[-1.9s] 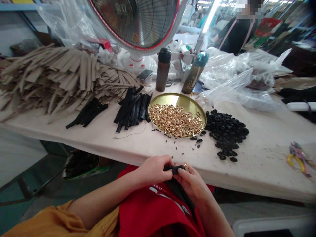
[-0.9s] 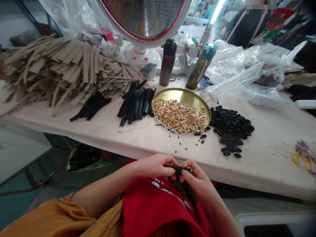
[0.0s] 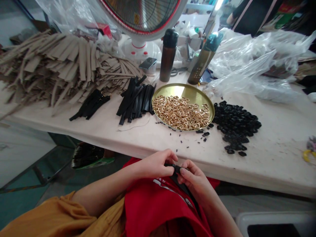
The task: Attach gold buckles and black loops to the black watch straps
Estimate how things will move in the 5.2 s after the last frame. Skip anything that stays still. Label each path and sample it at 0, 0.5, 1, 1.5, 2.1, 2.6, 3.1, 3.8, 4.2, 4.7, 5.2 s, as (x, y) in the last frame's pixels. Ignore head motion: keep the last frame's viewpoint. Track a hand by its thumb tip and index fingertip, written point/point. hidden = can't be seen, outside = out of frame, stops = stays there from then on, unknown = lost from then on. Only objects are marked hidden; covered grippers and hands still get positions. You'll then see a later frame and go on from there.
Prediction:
black watch strap with gold buckle: (176, 169) (176, 169) (177, 165) (179, 169) (183, 180) (185, 182) (184, 178) (185, 180) (185, 184) (187, 185) (185, 187)
left hand: (171, 171)/(177, 163) (171, 170)/(176, 162) (175, 166)/(174, 165) (179, 171)/(176, 170) (185, 180)/(179, 181) (190, 188)/(182, 188) (183, 185)/(183, 185) (182, 188)/(181, 186) (184, 191)/(181, 188) (185, 189)/(182, 189) (182, 192)/(181, 191)
right hand: (181, 169)/(184, 170) (181, 168)/(182, 166) (182, 166)/(183, 166) (181, 170)/(179, 167) (185, 182)/(183, 180) (186, 186)/(182, 181) (188, 184)/(183, 183) (188, 187)/(183, 185) (186, 189)/(182, 186) (187, 192)/(183, 187) (187, 195)/(183, 189)

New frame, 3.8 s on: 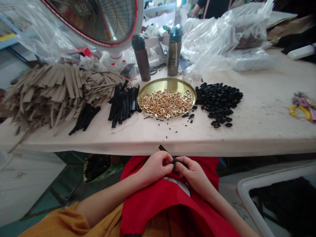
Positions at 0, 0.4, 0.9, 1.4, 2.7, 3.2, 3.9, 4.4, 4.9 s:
black watch strap with gold buckle: (173, 159) (173, 163) (176, 163) (175, 165) (176, 153) (175, 155) (176, 163) (174, 165) (173, 158)
left hand: (171, 166)/(171, 166) (173, 168)/(171, 167) (174, 166)/(173, 168) (172, 170)/(172, 170) (173, 160)/(173, 160) (172, 160)/(172, 160) (175, 167)/(175, 168) (171, 172)/(171, 172) (172, 167)/(171, 166)
right hand: (176, 164)/(173, 164) (174, 166)/(172, 165) (175, 169)/(174, 166) (176, 171)/(175, 168) (179, 158)/(180, 159) (176, 159)/(177, 160) (177, 169)/(180, 171) (176, 168)/(180, 176) (177, 163)/(180, 172)

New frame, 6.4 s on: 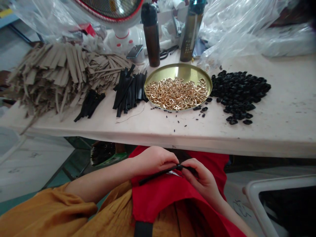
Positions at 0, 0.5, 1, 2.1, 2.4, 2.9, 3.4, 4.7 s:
black watch strap with gold buckle: (170, 169) (174, 178) (175, 182) (182, 169) (182, 167) (182, 166) (178, 168) (178, 170)
left hand: (175, 166)/(178, 167) (176, 174)/(178, 175) (177, 179)/(178, 177) (179, 167)/(180, 170) (178, 172)/(181, 170) (178, 173)/(179, 167) (173, 171)/(176, 167) (176, 174)/(175, 176)
right hand: (184, 171)/(182, 169) (185, 179)/(182, 180) (187, 182)/(183, 183) (189, 174)/(187, 174) (190, 172)/(186, 172) (184, 173)/(182, 166) (185, 168)/(186, 171) (183, 171)/(181, 168)

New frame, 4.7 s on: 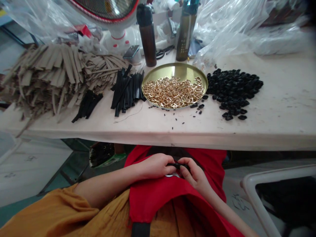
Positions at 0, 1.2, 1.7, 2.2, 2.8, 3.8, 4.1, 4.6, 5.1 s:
black watch strap with gold buckle: (177, 166) (177, 168) (177, 170) (178, 170) (182, 163) (180, 166) (181, 166) (178, 169) (177, 174)
left hand: (175, 170)/(175, 173) (175, 174)/(175, 176) (175, 173)/(172, 178) (176, 170)/(173, 173) (181, 164)/(175, 168) (178, 169)/(176, 173) (175, 168)/(172, 173) (178, 171)/(176, 176) (175, 174)/(176, 179)
right hand: (182, 167)/(179, 164) (182, 166)/(180, 165) (181, 168)/(176, 165) (183, 169)/(179, 164) (184, 165)/(182, 161) (182, 172)/(176, 167) (183, 173)/(180, 162) (182, 172)/(175, 168) (180, 175)/(176, 173)

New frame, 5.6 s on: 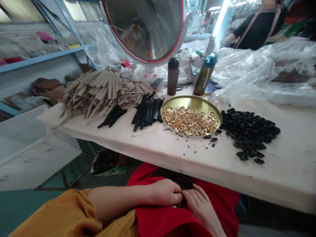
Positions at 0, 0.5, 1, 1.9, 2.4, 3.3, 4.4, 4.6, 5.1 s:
black watch strap with gold buckle: (183, 196) (151, 135) (123, 118) stops
black watch strap: hidden hidden hidden (191, 159) (183, 177) (169, 162) (176, 139) (174, 138) (173, 134)
left hand: (179, 199)/(180, 206) (143, 137)/(144, 140) (143, 119)/(141, 119) (189, 163)/(186, 159) (191, 174)/(189, 172) (175, 152)/(182, 150) (176, 141)/(180, 140) (172, 139)/(175, 141) (173, 137)/(176, 139)

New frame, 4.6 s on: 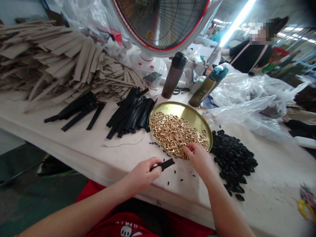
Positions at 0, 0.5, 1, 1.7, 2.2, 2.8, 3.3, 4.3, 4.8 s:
black watch strap: (163, 165) (163, 161) (163, 182) (171, 180) (170, 185) (170, 189) (176, 191) (174, 179) (179, 182)
gold buckle: hidden (185, 156) (171, 180) (167, 181) (163, 187) (166, 190) hidden hidden hidden
left hand: (160, 168)/(164, 169) (163, 167)/(166, 169) (168, 186)/(170, 191) (168, 187)/(167, 191) (167, 193)/(163, 194) (169, 196)/(160, 200) (175, 190)/(163, 193) (177, 181)/(173, 185) (180, 184)/(176, 189)
right hand: (186, 148)/(187, 150) (184, 157)/(186, 155) (174, 181)/(170, 169) (170, 183)/(167, 176) (172, 188)/(168, 190) (172, 190)/(174, 194) (176, 195)/(176, 193) (221, 164)/(220, 161) (218, 161)/(216, 161)

